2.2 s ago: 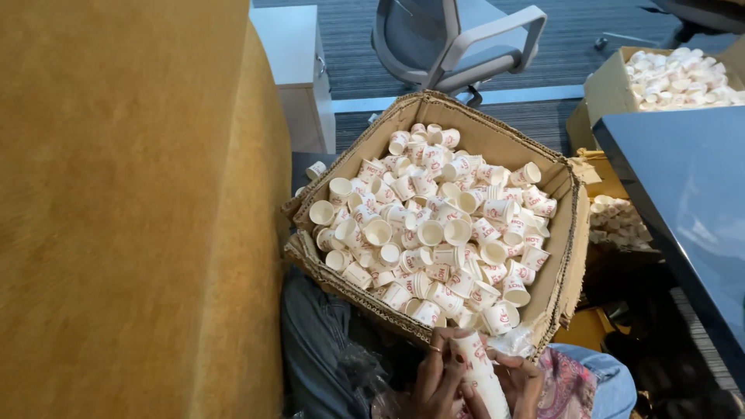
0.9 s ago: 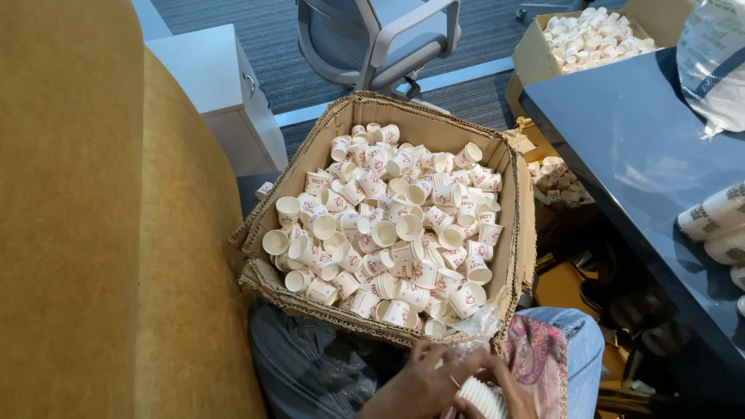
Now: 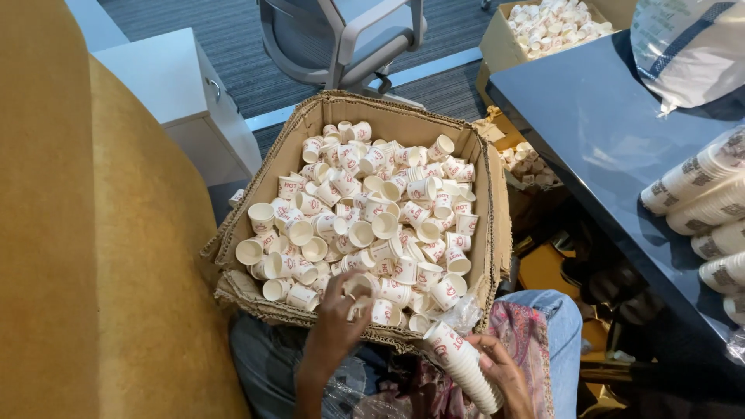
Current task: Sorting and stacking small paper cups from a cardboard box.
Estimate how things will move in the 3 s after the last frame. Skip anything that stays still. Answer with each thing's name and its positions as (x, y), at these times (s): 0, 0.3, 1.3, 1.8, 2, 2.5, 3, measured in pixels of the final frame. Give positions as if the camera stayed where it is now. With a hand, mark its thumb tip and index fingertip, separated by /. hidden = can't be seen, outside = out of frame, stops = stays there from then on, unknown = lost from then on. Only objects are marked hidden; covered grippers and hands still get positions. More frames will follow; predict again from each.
stack of paper cups: (463, 367) (474, 387) (500, 361) (483, 373) (490, 380) (489, 375) (481, 372)
small white paper cup: (385, 225) (385, 225) (381, 226) (402, 270) (463, 358) hidden hidden
small white paper cup: (385, 313) (385, 313) (385, 313) (385, 313) (385, 313) (385, 313) (409, 272)
left hand: (373, 308)/(370, 292) (442, 365)/(460, 334) (370, 255)/(377, 224) (406, 289)/(398, 281) (444, 372)/(457, 331) (450, 356)/(452, 312) (415, 293)/(404, 256)
right hand: (481, 358)/(470, 343) (470, 377)/(474, 343) (524, 357)/(512, 340) (511, 370)/(499, 352) (510, 380)/(505, 353) (511, 374)/(488, 351) (507, 370)/(484, 342)

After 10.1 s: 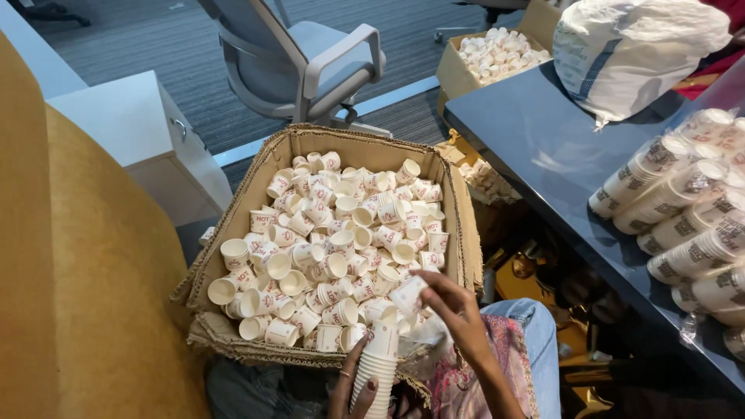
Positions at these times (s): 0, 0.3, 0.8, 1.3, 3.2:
stack of paper cups: (375, 375) (377, 373) (358, 372) (362, 370) (389, 358)
small white paper cup: (409, 293) (389, 335) hidden hidden hidden
small white paper cup: hidden hidden (381, 310) (369, 324) hidden
left hand: (373, 375)/(364, 335) (371, 381)/(360, 334) (351, 373)/(345, 337) (356, 372)/(346, 330) (388, 411)/(394, 354)
right hand: (429, 289)/(419, 270) (397, 313)/(378, 311) (371, 317)/(380, 288) (387, 312)/(376, 307) (425, 338)/(457, 297)

